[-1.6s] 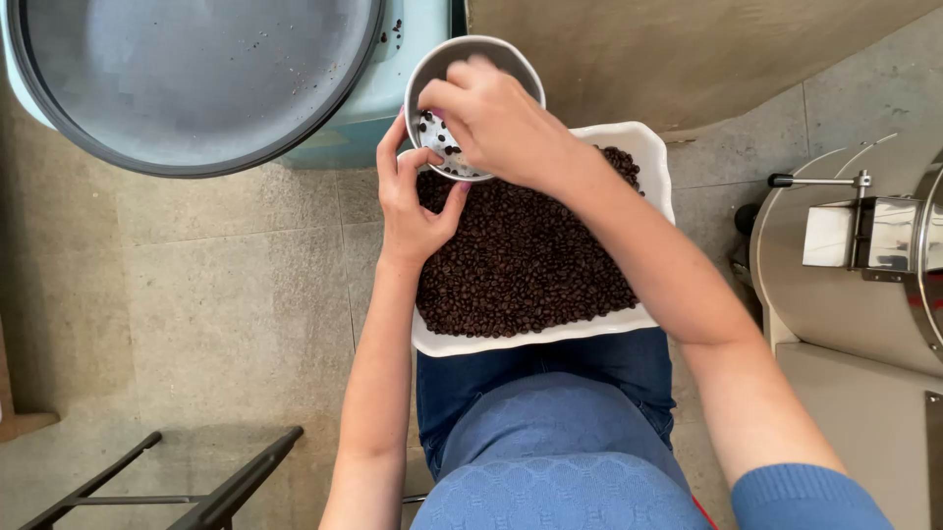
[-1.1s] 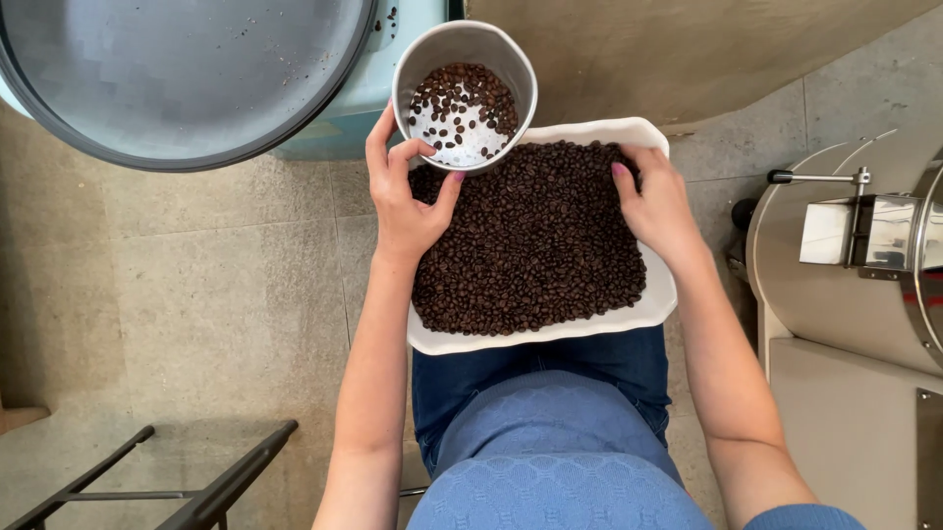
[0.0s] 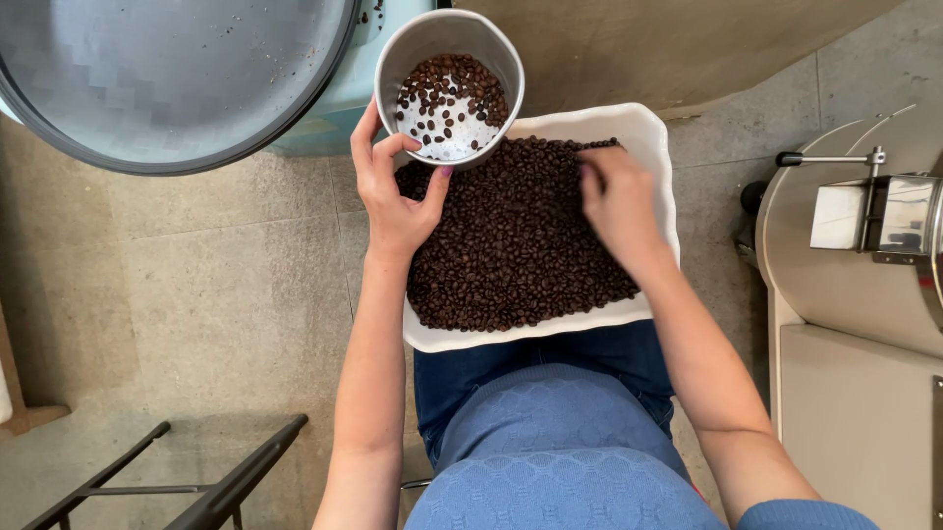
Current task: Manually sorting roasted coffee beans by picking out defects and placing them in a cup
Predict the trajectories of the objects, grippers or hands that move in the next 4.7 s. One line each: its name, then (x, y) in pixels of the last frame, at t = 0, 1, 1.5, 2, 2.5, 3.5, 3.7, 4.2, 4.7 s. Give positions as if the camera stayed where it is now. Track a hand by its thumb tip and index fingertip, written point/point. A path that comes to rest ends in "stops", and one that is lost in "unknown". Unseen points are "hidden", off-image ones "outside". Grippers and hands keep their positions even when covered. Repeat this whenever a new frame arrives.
right hand: (590, 170)/(577, 154) (595, 158)/(596, 163) (547, 203)/(541, 191) (550, 203)/(551, 193) (560, 185)/(561, 187) (571, 201)/(555, 211) (570, 209)/(550, 222) (509, 212)/(499, 201) (506, 210)/(509, 205)

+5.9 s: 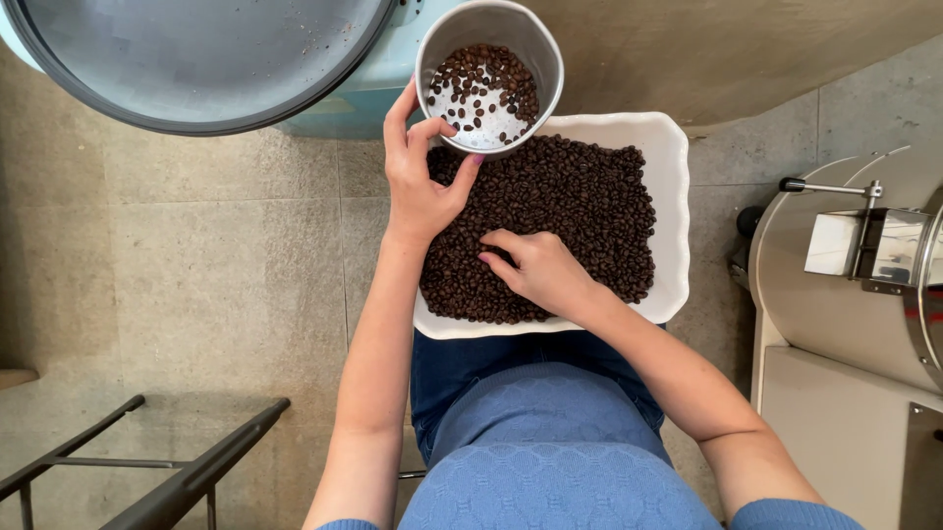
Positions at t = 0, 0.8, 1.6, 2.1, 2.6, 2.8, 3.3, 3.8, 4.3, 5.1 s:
right hand: (483, 258)/(480, 241) (568, 210)/(553, 225) (521, 263)/(513, 239) (561, 218)/(565, 217) (536, 218)/(532, 216) (529, 218)/(523, 205) (526, 218)/(528, 212) (540, 227)/(529, 236) (479, 246)/(470, 240) (472, 247)/(468, 234)

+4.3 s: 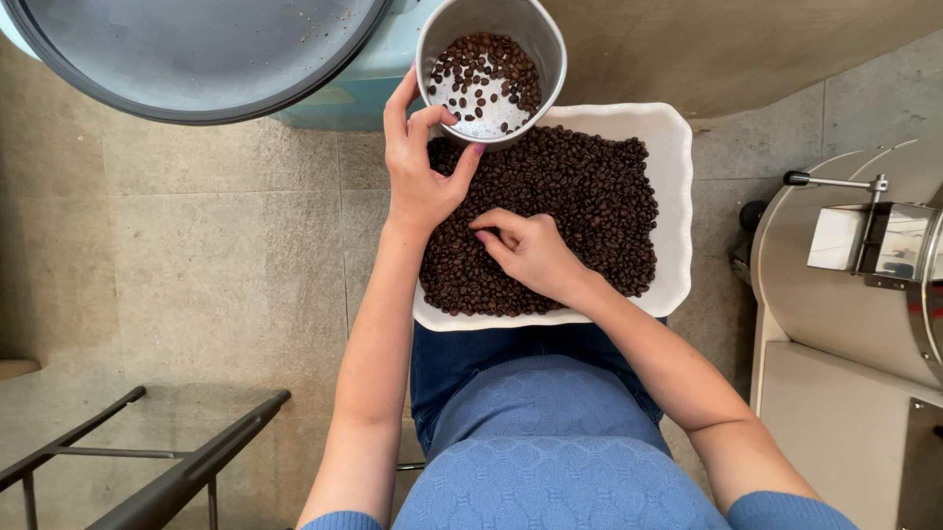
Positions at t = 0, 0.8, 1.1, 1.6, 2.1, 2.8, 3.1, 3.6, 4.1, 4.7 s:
right hand: (481, 237)/(472, 230) (474, 238)/(470, 225) (478, 228)/(481, 229) (518, 207)/(500, 213) (504, 240)/(499, 223) (577, 187)/(580, 207) (593, 208)/(579, 224) (518, 232)/(508, 230) (557, 214)/(551, 196) (590, 203)/(593, 202)

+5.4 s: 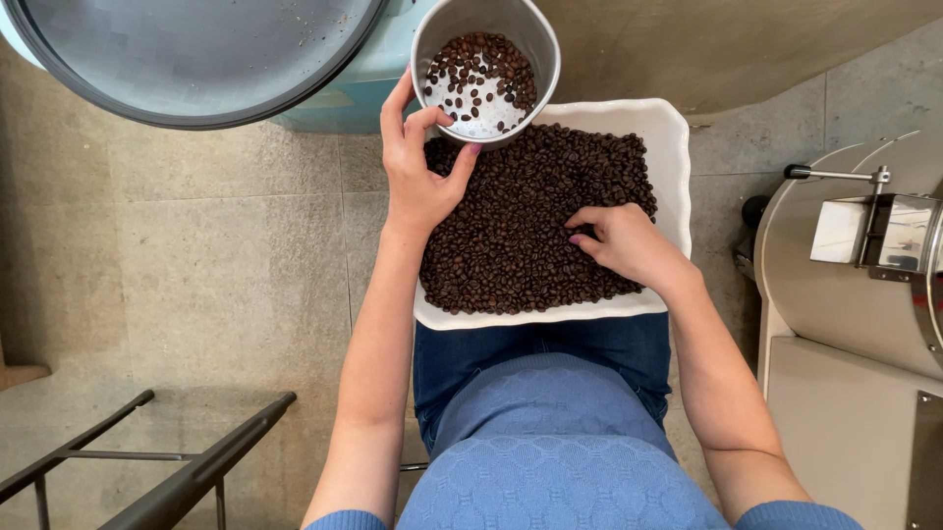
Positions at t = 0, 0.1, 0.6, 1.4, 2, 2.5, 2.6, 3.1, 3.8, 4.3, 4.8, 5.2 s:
right hand: (573, 240)/(564, 231) (572, 240)/(563, 231) (571, 223)/(568, 230) (564, 208)/(566, 220) (533, 193)/(530, 182) (529, 216)/(532, 204) (527, 223)/(532, 217) (520, 169)/(515, 159) (501, 228)/(491, 205) (586, 198)/(593, 179) (523, 168)/(521, 153) (538, 166)/(537, 166)

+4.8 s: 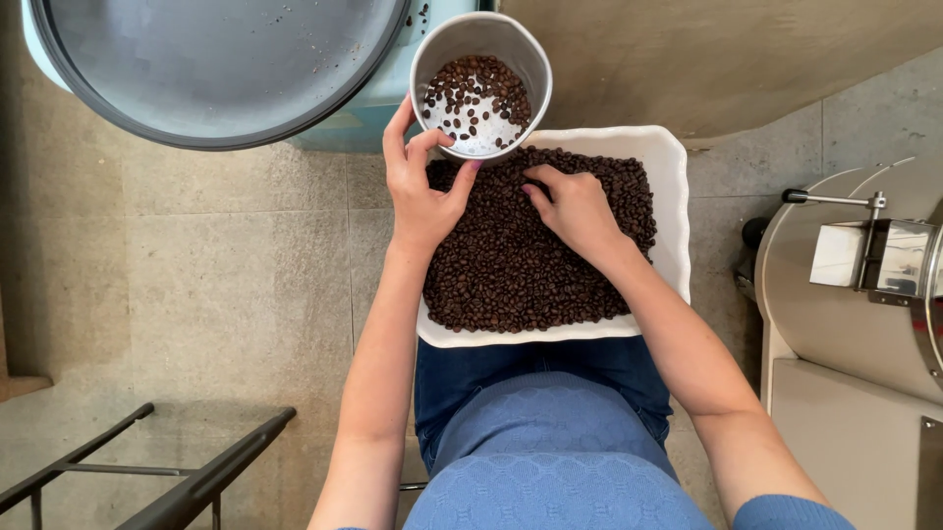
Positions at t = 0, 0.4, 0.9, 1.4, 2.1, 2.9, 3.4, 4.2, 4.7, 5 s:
right hand: (526, 189)/(525, 174) (542, 187)/(540, 187) (595, 206)/(586, 221) (541, 221)/(542, 211) (550, 222)/(545, 230) (502, 218)/(499, 221) (520, 213)/(520, 220) (544, 224)/(534, 233) (514, 156)/(499, 156) (458, 92)/(432, 74)

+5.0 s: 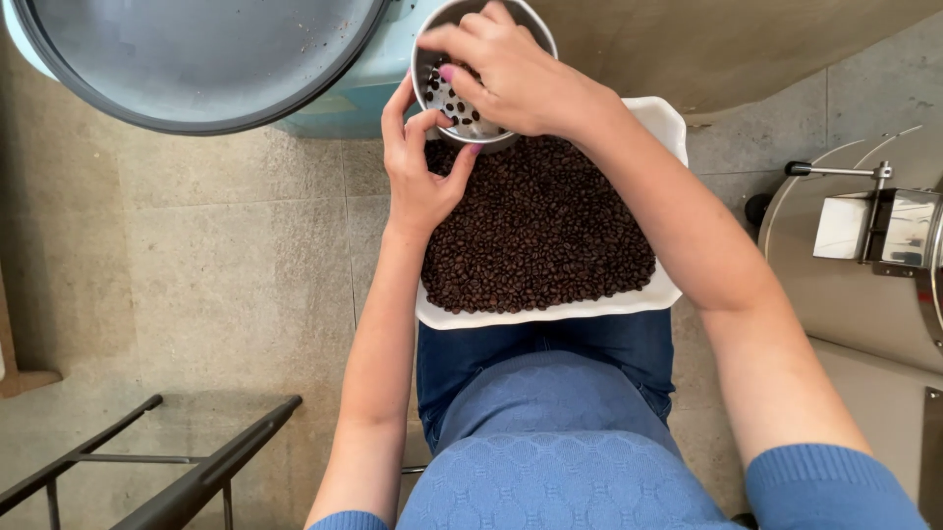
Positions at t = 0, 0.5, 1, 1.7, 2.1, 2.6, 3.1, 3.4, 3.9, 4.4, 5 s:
right hand: (448, 69)/(420, 51) (656, 213)/(656, 186) (541, 190)/(567, 191) (615, 147)/(599, 141) (591, 155)/(586, 149) (568, 215)/(566, 212) (589, 218)/(583, 215) (547, 240)/(540, 240) (528, 270)/(522, 264) (538, 230)/(531, 230) (539, 225)/(531, 230)

